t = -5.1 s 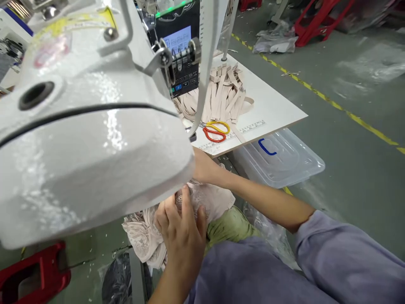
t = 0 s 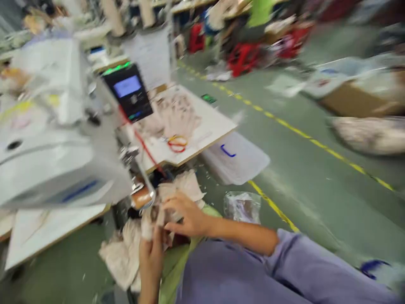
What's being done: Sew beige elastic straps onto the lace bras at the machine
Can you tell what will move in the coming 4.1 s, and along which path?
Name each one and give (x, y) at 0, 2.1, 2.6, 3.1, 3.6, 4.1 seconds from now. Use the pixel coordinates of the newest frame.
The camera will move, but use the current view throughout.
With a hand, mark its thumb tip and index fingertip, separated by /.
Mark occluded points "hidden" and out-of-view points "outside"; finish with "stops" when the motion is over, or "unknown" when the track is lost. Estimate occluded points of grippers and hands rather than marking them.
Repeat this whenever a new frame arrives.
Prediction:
beige lace bra: (166, 211) hidden hidden (211, 269) (163, 223) (157, 215)

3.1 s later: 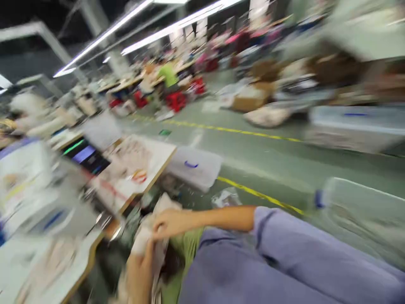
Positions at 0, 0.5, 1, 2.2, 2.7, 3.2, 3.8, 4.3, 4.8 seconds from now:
beige lace bra: (149, 236) (129, 236) (125, 234) (121, 235) (113, 236) (118, 232) (119, 230) (119, 226) (117, 230)
left hand: (154, 221)/(152, 219) (135, 234)/(140, 238) (129, 234)/(133, 231) (126, 231)/(127, 236) (81, 285)/(83, 260) (122, 248)/(112, 231) (119, 243)/(112, 230) (117, 241)/(111, 224) (116, 243)/(113, 229)
right hand: (151, 238)/(152, 234) (141, 235)/(142, 236) (138, 229)/(135, 227) (129, 231)/(131, 233) (108, 232)/(109, 235) (110, 224)/(111, 226) (111, 224)/(109, 227) (111, 221)/(112, 221) (114, 221)/(111, 225)

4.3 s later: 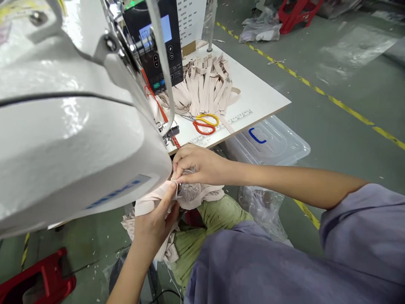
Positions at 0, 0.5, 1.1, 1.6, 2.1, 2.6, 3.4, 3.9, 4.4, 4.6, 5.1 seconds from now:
beige lace bra: (185, 193) (182, 196) (181, 194) (205, 189) (189, 187) (188, 188) (198, 197) (189, 196) (184, 203) (189, 193) (189, 199)
left hand: (173, 202)/(174, 183) (173, 208)/(172, 187) (177, 206)/(171, 186) (175, 203)/(165, 181) (178, 201)/(165, 180) (180, 201)/(166, 180) (222, 234)/(203, 208) (191, 210)/(196, 225) (183, 216)/(191, 227) (182, 212)/(187, 225) (174, 212)/(179, 222)
right hand: (176, 181)/(176, 180) (182, 183)/(175, 186) (167, 165)/(162, 155) unknown

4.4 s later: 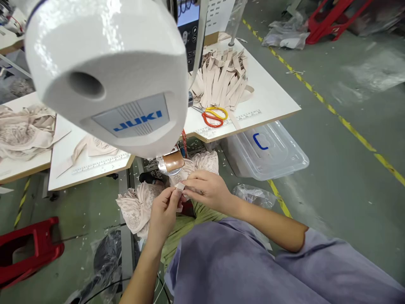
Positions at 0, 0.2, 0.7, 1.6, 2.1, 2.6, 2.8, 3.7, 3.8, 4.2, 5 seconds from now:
beige lace bra: (182, 179) (188, 171) (187, 177) (183, 181) (178, 182) (176, 187) (180, 182) (186, 202) (178, 199) (177, 172) (178, 170)
red and yellow scissors: (211, 116) (211, 116) (207, 114) (211, 197) (199, 198) (210, 191) (207, 137) (207, 119) stops
left hand: (180, 189)/(185, 200) (179, 186)/(181, 199) (172, 184)/(174, 196) (172, 189)/(174, 198) (170, 187)/(173, 196) (164, 186)/(167, 196) (165, 184)/(169, 195) (193, 259)/(171, 189) (201, 245)/(165, 188) (185, 187)/(174, 164) (178, 182)/(171, 160)
right hand: (185, 190)/(181, 186) (185, 191)/(181, 191) (214, 112)/(214, 110) (212, 200)/(205, 191) (202, 205)/(194, 192) (211, 193)/(204, 185) (212, 143)/(209, 134) (189, 179)/(188, 186) (184, 171)/(184, 179) (176, 143)/(174, 141) (172, 136)/(173, 138)

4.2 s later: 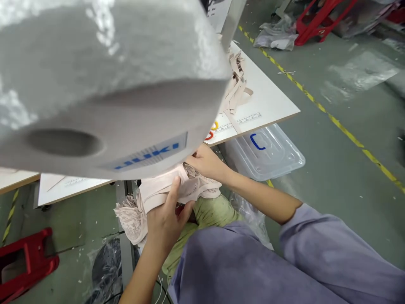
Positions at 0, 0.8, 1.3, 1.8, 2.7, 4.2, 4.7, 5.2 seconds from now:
beige lace bra: (180, 186) (181, 184) (186, 181) (183, 183) (186, 186) (205, 199) (227, 236) (211, 181)
left hand: (189, 201)/(177, 178) (182, 196)/(173, 173) (180, 198)/(158, 175) (183, 198)/(161, 174) (203, 207)/(178, 181) (198, 226)/(205, 240) unknown
right hand: (178, 155)/(176, 153) (173, 147)/(175, 149) (183, 145)/(181, 143) (195, 173)/(197, 174) (190, 187)/(192, 178) (223, 220)/(221, 220) (281, 259)/(248, 249) (259, 158)/(270, 161)

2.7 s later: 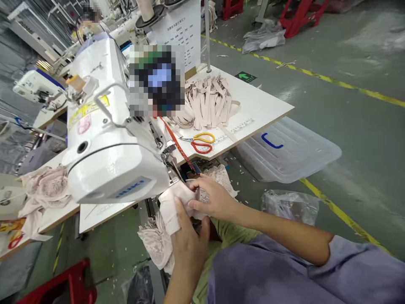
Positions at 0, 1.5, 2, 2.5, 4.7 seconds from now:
beige lace bra: (185, 201) (202, 208) (226, 240) (224, 189) (209, 193)
left hand: (206, 219)/(177, 198) (199, 236)/(205, 248) unknown
right hand: (188, 202)/(191, 194) (217, 228)/(216, 228) (255, 254)/(241, 253) (261, 163)/(275, 164) unknown

